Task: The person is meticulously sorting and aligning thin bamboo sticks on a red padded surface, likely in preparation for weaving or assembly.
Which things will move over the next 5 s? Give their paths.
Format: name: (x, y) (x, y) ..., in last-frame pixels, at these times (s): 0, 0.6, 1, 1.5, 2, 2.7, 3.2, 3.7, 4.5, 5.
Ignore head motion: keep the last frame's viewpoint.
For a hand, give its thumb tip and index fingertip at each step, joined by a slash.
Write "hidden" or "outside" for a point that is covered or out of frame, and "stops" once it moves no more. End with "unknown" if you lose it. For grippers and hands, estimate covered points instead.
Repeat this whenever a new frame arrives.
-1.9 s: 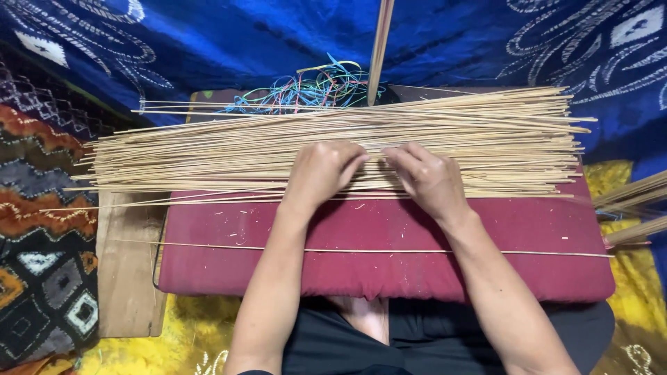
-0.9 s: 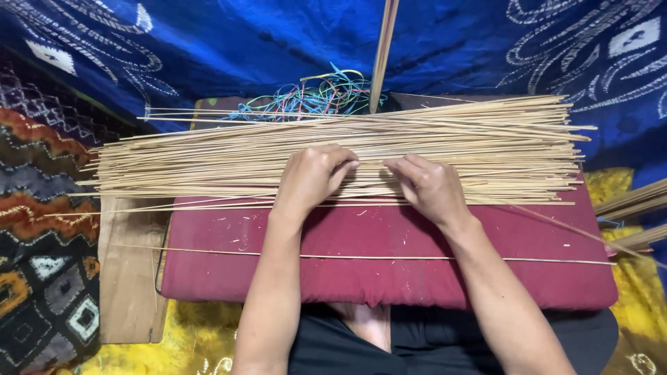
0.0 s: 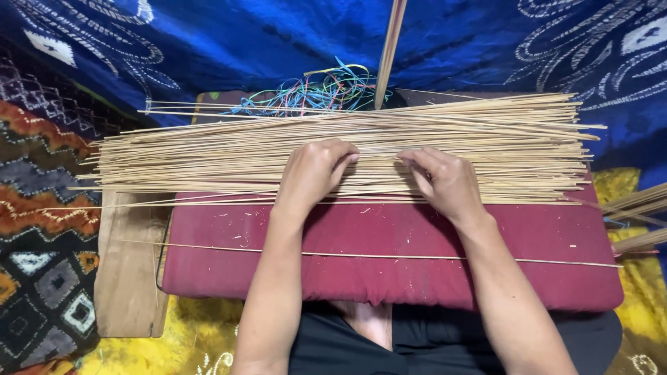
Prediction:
thin bamboo stick: (479, 175) (474, 175) (468, 178) (465, 188) (461, 190) (455, 180) (446, 178) (442, 186) (435, 176) (433, 175)
left hand: (350, 158)/(356, 155) (342, 170)/(356, 168) (348, 176)/(361, 175) (350, 160)/(358, 157) (355, 164)/(363, 161) (329, 165)/(358, 169) (329, 168)/(353, 169) (352, 164)/(356, 162) (355, 170)/(368, 172) (357, 174)/(371, 178)
right hand: (410, 164)/(399, 160) (410, 169)/(399, 171) (411, 170)/(394, 173) (400, 169)/(389, 166) (394, 171)/(380, 167) (401, 171)/(387, 171) (402, 173)/(388, 172) (389, 176)/(379, 171) (394, 175)/(385, 176) (400, 176)/(389, 176)

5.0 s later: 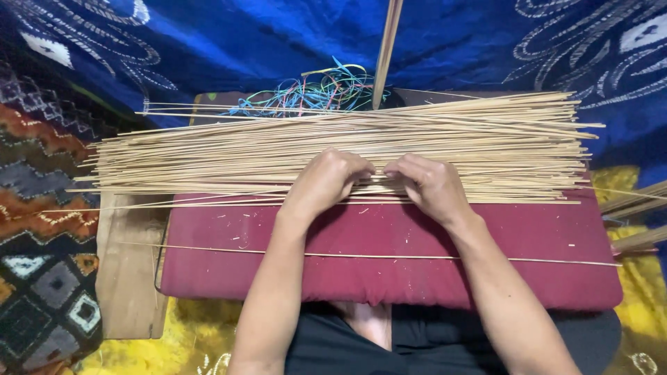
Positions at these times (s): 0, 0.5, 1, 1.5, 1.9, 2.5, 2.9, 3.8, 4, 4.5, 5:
thin bamboo stick: (432, 174) (427, 177) (420, 175) (417, 175) (411, 171) (406, 168) (405, 170) (398, 165) (395, 167) stops
left hand: (357, 173)/(371, 177) (362, 171)/(368, 167) (364, 174)/(373, 177) (367, 172)/(368, 172) (367, 173)/(371, 167) (370, 170)/(374, 163) (361, 170)/(369, 170) stops

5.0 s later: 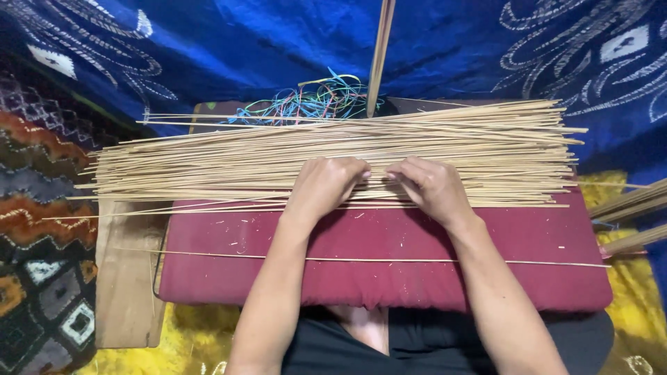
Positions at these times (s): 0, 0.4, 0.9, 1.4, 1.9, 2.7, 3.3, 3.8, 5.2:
thin bamboo stick: (386, 174) (382, 176) (378, 173) (376, 174) (373, 176) (369, 171) (364, 173) (361, 173) (349, 170)
left hand: (357, 175)/(362, 176) (358, 174)/(362, 180) (362, 175)/(363, 179) (368, 173)/(369, 176) (371, 176)/(371, 179) (365, 171)/(363, 174) (366, 176)/(372, 174) (364, 175)/(372, 177) (365, 169)/(364, 172)

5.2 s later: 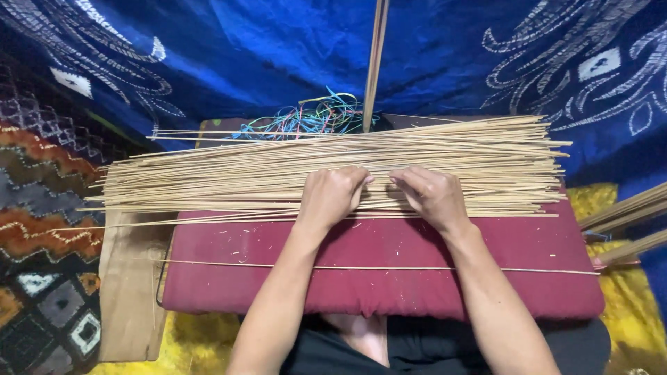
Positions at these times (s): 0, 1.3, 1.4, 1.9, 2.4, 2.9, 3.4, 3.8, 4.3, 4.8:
thin bamboo stick: (349, 180) (338, 182) (337, 182) (335, 187) (329, 186) (324, 189) (317, 184) (316, 177) (311, 183) (302, 186)

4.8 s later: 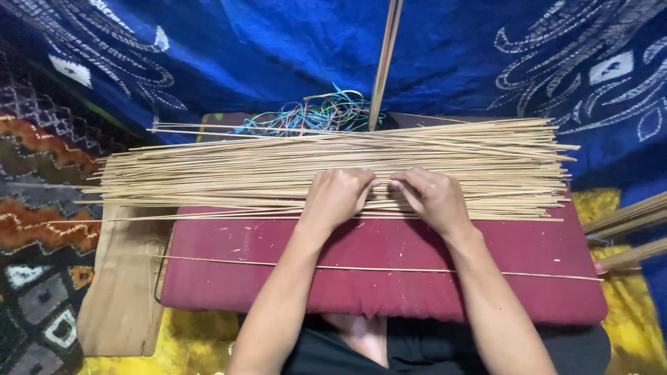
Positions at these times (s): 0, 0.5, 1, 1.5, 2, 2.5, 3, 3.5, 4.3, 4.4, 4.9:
thin bamboo stick: (304, 182) (301, 185) (307, 190) (303, 185) (297, 184) (293, 190) (291, 189) (290, 192) (291, 191) (290, 191) (322, 180)
left hand: (370, 182)/(371, 183) (371, 181)/(370, 183) (373, 189)/(377, 191) (363, 187)/(368, 187) (374, 182)/(369, 188) (372, 181)/(372, 185) (376, 183)/(375, 185) (373, 189)/(376, 188) (371, 189)/(372, 191) (374, 189)/(376, 189) (346, 177)/(346, 178)
right hand: (397, 183)/(394, 183) (399, 184)/(395, 184) (398, 187)/(392, 188) (410, 180)/(405, 184) (397, 183)/(393, 182) (398, 183)/(392, 182) (401, 184)/(396, 183) (406, 186)/(396, 186) (401, 188)/(391, 188) (401, 190)/(391, 188) (481, 183)/(482, 171)

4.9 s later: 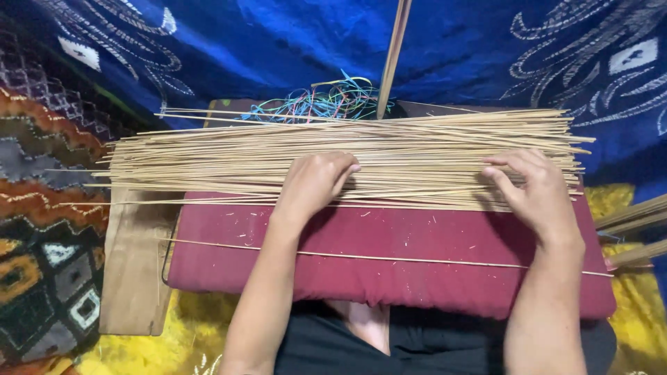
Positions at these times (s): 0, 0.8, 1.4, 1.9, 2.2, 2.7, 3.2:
thin bamboo stick: (328, 169) (373, 241) (369, 251) stops
left hand: (352, 166)/(352, 167) (317, 246)/(317, 241) (331, 255)/(332, 254) (330, 253)/(331, 253) (327, 256)/(328, 250) (326, 255)/(324, 254) (322, 254)/(319, 252)
right hand: (490, 174)/(491, 162) (509, 256)/(501, 239) (487, 259)/(485, 256) (492, 256)/(492, 256) (497, 257)/(496, 251) (506, 254)/(503, 250) (509, 256)/(507, 251)

